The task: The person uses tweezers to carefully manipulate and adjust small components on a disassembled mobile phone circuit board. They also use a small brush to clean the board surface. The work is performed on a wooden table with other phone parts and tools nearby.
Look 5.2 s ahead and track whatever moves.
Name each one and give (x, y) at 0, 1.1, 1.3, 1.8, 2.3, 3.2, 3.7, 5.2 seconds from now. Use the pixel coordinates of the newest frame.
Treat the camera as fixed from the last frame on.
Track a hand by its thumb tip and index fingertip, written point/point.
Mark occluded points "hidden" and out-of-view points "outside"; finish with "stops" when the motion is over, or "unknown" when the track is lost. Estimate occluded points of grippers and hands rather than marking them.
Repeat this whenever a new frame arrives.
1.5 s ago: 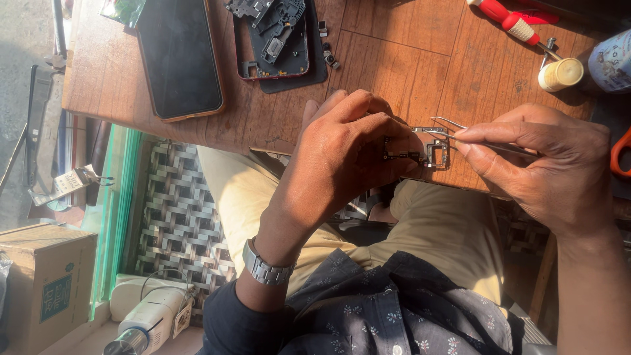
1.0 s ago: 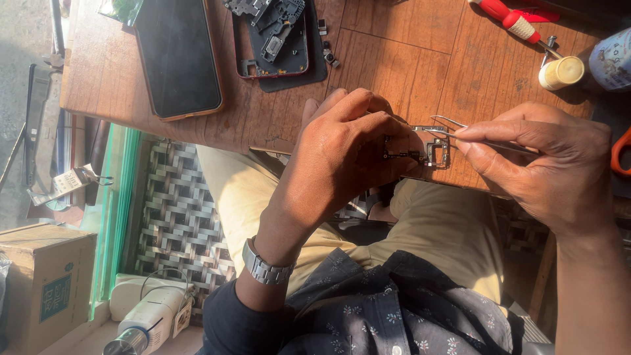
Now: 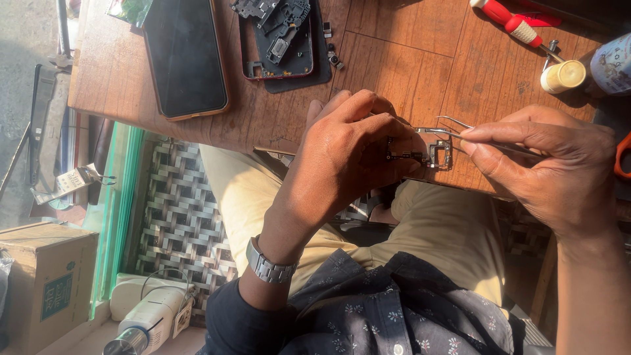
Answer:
curved metal tweezers: (491, 142) (492, 145) (489, 145) (490, 144) (491, 144) (489, 150) (483, 153) (485, 143)
left hand: (409, 162)/(405, 132) (413, 166)/(408, 138) (409, 169)/(404, 142) (410, 169)/(406, 139) (410, 169)/(406, 141) (411, 174)/(408, 143) (411, 176)/(411, 146) (406, 171)/(406, 138)
right hand: (473, 145)/(473, 131) (473, 146)/(475, 133) (473, 146)/(474, 132) (473, 146)/(475, 134) (471, 145)/(473, 134) (469, 149)/(470, 139) (465, 154)/(468, 144) (464, 151)/(464, 136)

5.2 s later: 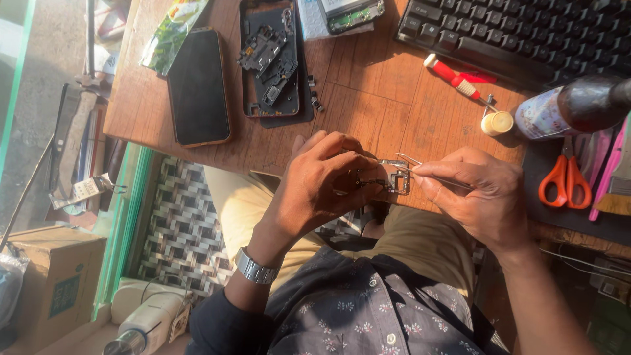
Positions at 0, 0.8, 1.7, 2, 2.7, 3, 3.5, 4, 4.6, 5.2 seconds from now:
curved metal tweezers: (436, 176) (429, 156) (452, 162) (455, 166) (452, 169) (440, 176) (426, 174) stops
phone circuit board: (382, 177) (371, 150) (389, 161) (388, 166) (378, 171) (371, 172) (363, 169) stops
left hand: (371, 196)/(370, 170) (361, 173)/(364, 141) (378, 183)/(378, 151) (380, 187)/(385, 161) (368, 185)/(380, 154) (388, 197)/(368, 134) (381, 195)/(360, 141) stops
right hand: (420, 181)/(419, 169) (419, 160)/(415, 147) (436, 164)/(435, 151) (434, 165)/(436, 157) (435, 169)/(438, 158) (424, 173)/(424, 161) (412, 170)/(412, 160) stops

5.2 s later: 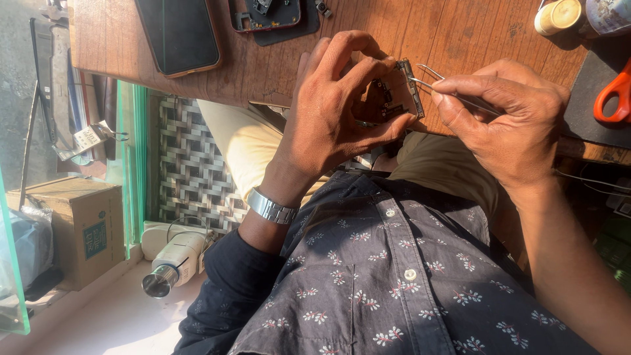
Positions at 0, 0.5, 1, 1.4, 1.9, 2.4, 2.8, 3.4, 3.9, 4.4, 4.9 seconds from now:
right hand: (443, 94)/(444, 82) (442, 94)/(446, 85) (443, 93)/(446, 83) (444, 92)/(446, 82) (444, 91)/(445, 81) (444, 92)/(445, 85) (450, 88)/(457, 75) (441, 86)/(442, 79) stops

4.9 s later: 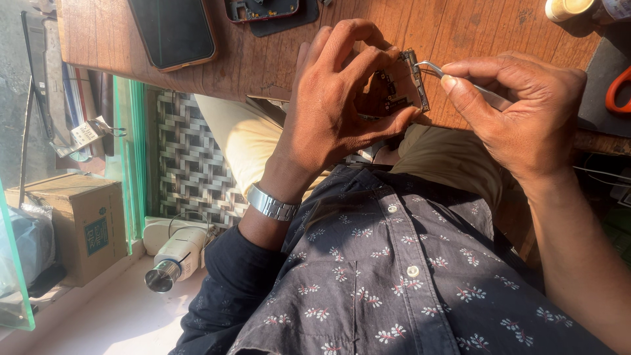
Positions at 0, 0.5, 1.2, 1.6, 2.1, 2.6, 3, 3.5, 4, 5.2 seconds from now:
left hand: (414, 114)/(394, 52) (415, 115)/(393, 53) (411, 115)/(391, 56) (413, 117)/(391, 56) (411, 116)/(392, 57) (412, 120)/(391, 59) (410, 119)/(391, 57) (411, 119)/(391, 57) (411, 120)/(389, 58) (407, 126)/(402, 63)
right hand: (452, 76)/(453, 71) (457, 76)/(457, 71) (451, 84)/(452, 76) (452, 85)/(452, 81) (454, 88)/(454, 81) (454, 91)/(453, 84) (451, 90)/(452, 83) (447, 88)/(450, 83) (446, 88)/(450, 80) (448, 89)/(450, 89)

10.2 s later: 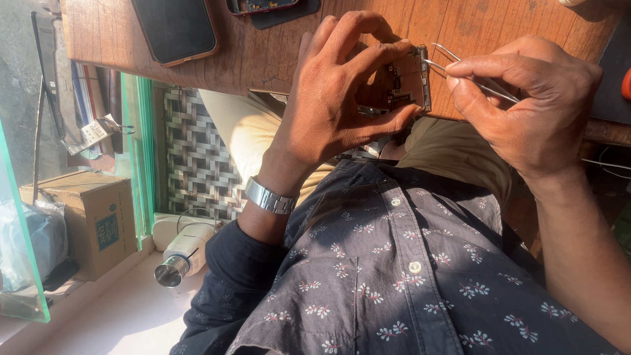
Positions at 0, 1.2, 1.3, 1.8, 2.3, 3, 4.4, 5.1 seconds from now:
curved metal tweezers: (473, 80) (473, 79) (472, 75) (471, 75) (472, 81) (471, 80) (464, 73) (479, 61)
right hand: (458, 73)/(460, 74) (460, 68)/(461, 72) (459, 66)/(462, 70) (461, 66)/(460, 70) (463, 70)/(460, 73) (459, 70)/(461, 74) (458, 71)/(457, 70) (467, 60)/(467, 61)

